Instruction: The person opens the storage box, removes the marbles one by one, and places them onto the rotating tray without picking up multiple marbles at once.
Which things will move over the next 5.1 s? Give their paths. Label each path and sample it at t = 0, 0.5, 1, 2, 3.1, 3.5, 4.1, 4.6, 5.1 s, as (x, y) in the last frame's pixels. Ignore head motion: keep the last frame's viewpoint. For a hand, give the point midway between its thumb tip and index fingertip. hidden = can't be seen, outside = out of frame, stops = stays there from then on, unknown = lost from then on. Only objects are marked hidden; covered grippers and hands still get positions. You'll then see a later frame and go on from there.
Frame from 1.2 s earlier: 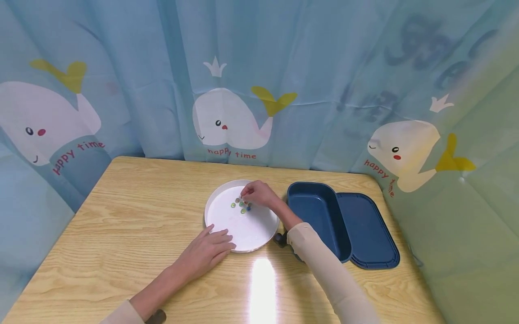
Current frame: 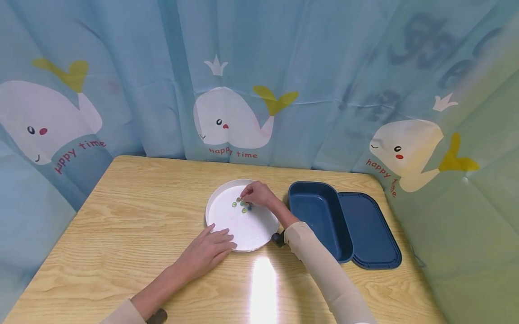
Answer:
small greenish glass marble: hidden hidden hidden hidden hidden hidden hidden (301, 240) (302, 218)
right hand: (241, 200) (242, 199) (251, 185) (293, 203) (301, 248) (300, 251) (302, 252) (303, 240) (301, 219)

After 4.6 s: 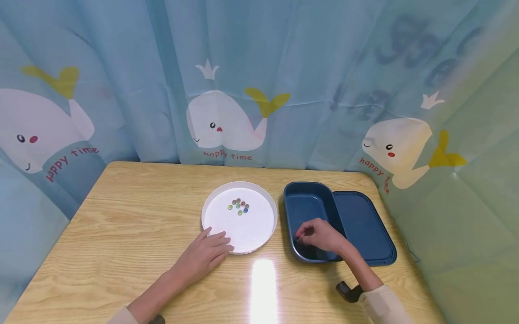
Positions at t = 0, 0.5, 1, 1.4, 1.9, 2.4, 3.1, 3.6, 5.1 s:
small greenish glass marble: (298, 239) (297, 218) (274, 205) (258, 200) (249, 198) (246, 199) stops
right hand: (299, 240) (297, 219) (274, 207) (257, 202) (249, 198) stops

